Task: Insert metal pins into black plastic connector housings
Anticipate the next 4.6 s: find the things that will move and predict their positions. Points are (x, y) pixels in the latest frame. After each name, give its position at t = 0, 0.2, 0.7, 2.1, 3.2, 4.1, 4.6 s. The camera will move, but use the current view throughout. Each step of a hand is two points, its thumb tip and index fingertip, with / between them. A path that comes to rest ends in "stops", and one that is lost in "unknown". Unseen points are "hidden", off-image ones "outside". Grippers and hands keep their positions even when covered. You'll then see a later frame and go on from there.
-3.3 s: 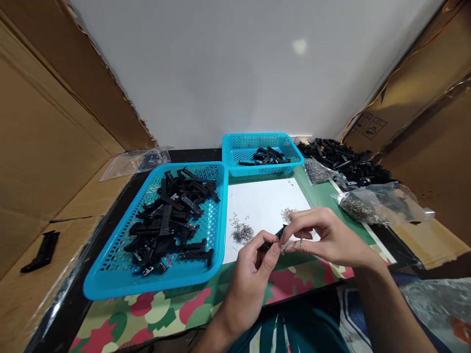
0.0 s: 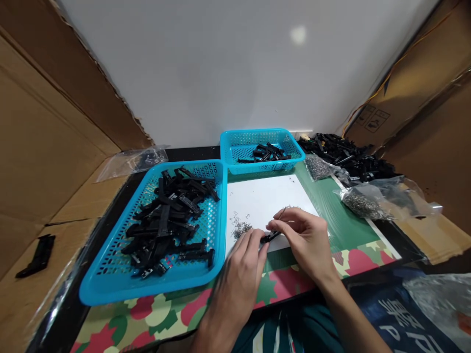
black plastic connector housing: (269, 237) (268, 240) (268, 242) (268, 156) hidden hidden hidden
black plastic connector housing: hidden hidden hidden hidden (195, 216) (257, 238) (269, 244)
thin metal rod tool: (282, 213) (280, 215) (278, 218) hidden (262, 206) (288, 251) (315, 254)
left hand: (264, 245)/(270, 244) (265, 245)/(272, 245) (265, 249)/(272, 245) (178, 204)/(177, 192) (192, 212)/(192, 190) (276, 237)/(278, 255) (281, 255)/(280, 242)
right hand: (273, 221)/(274, 225) (270, 223)/(273, 229) (269, 226)/(273, 233) (265, 151)/(270, 157) (253, 211)/(251, 215) (283, 251)/(272, 251) (297, 238)/(292, 238)

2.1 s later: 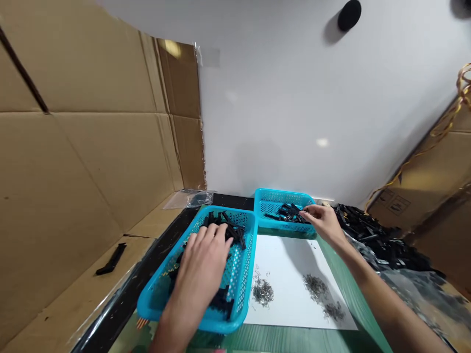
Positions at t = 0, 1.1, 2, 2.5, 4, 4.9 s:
black plastic connector housing: hidden (250, 249) (288, 287) (297, 300) (309, 310) (315, 304)
thin metal rod tool: hidden (290, 260) (316, 309) (344, 326) outside (336, 344)
left hand: (229, 237)/(229, 227) (249, 245)/(251, 229) (305, 291)/(305, 313) (308, 316)/(308, 302) (314, 340)/(296, 307) (313, 329)/(297, 324)
right hand: (298, 209)/(301, 215) (281, 263)/(280, 266) (311, 309)/(302, 302) (325, 303)/(320, 300) (325, 335)/(314, 326) (326, 320)/(309, 314)

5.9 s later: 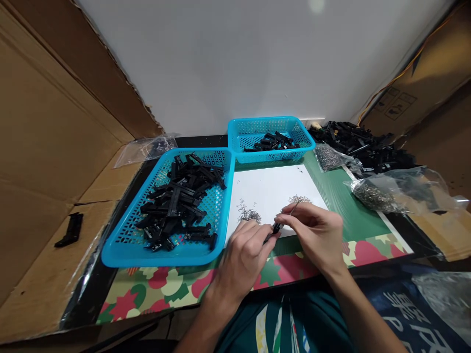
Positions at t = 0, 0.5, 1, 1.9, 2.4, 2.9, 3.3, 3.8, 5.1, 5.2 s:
black plastic connector housing: (274, 230) (274, 230) (274, 218) (278, 208) (295, 215) (283, 217) (287, 218) (281, 228) stops
thin metal rod tool: (294, 209) (283, 215) (335, 208) (332, 209) (321, 218) (304, 233) (303, 223) (303, 215) (290, 217) (291, 217)
left hand: (273, 235)/(275, 239) (271, 234)/(272, 244) (273, 228)/(274, 220) (276, 228)/(287, 228) (308, 234)/(300, 238) (299, 232)/(284, 241) (288, 233)/(290, 247) (279, 239)/(290, 222) stops
right hand: (281, 215)/(283, 217) (275, 220)/(275, 230) (335, 190)/(325, 192) (329, 208)/(330, 214) (295, 230)/(293, 236) (291, 235)/(287, 235) (295, 232)/(296, 238) (296, 216)/(295, 221) (289, 217)/(286, 224) (290, 217)/(283, 223)

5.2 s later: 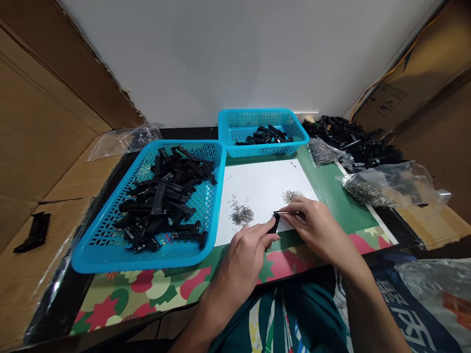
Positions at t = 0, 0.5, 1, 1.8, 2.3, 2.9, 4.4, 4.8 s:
black plastic connector housing: hidden hidden hidden hidden hidden (156, 188) (273, 210) (268, 210)
thin metal rod tool: (284, 213) (298, 197) (290, 200) (296, 197) (289, 124) (322, 204) (293, 216) (284, 223)
left hand: (269, 234)/(285, 217) (265, 239)/(279, 222) (266, 238)/(281, 222) (282, 238)/(291, 212) (164, 199)/(148, 198) (177, 184)/(175, 179) (281, 223)/(289, 226) (277, 221)/(279, 235)
right hand: (283, 213)/(276, 219) (291, 198)/(290, 204) (282, 201)/(283, 210) (293, 202)/(284, 212) (281, 125)/(283, 131) (316, 205)/(318, 210) (293, 218)/(293, 226) (284, 224)/(280, 227)

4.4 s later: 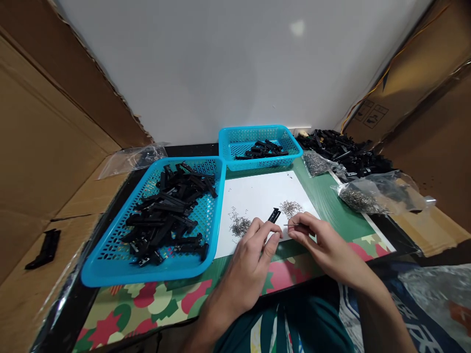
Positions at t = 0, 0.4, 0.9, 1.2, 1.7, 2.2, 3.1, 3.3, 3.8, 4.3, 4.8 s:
black plastic connector housing: (271, 221) (266, 221) (264, 223) (263, 219) (267, 233) stops
thin metal rod tool: (290, 226) (281, 232) (285, 243) (296, 254) (292, 231) (286, 233) (293, 207) (296, 206) (285, 208) (279, 217) (281, 222)
left hand: (278, 233)/(287, 235) (275, 230)/(278, 244) (272, 229)/(271, 245) (265, 231)/(275, 238) (268, 240)/(279, 225) (267, 242)/(282, 224) stops
right hand: (290, 227)/(290, 236) (281, 234)/(278, 237) (284, 235)/(276, 240) (290, 227)/(285, 231) (277, 221)/(278, 225) (277, 220)/(277, 224) (291, 213)/(282, 209) (284, 212)/(283, 215) (275, 214)/(276, 222) (278, 219)/(276, 221) (281, 222)/(278, 227)

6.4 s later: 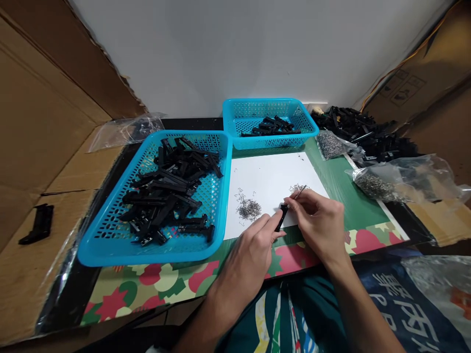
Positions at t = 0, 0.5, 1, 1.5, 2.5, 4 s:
black plastic connector housing: (280, 218) (277, 216) (279, 215) (289, 127) hidden hidden
thin metal rod tool: (300, 192) (315, 185) (303, 150) (294, 125) (252, 183) (264, 199)
left hand: (270, 232)/(292, 209) (278, 224)/(288, 206) (274, 228)/(275, 197) (211, 182)/(206, 181) (217, 165)/(204, 170) unknown
right hand: (288, 199)/(288, 204) (304, 191)/(297, 184) (292, 207)/(288, 204) (294, 128)/(290, 125) (256, 186)/(256, 191) (268, 202)/(267, 209)

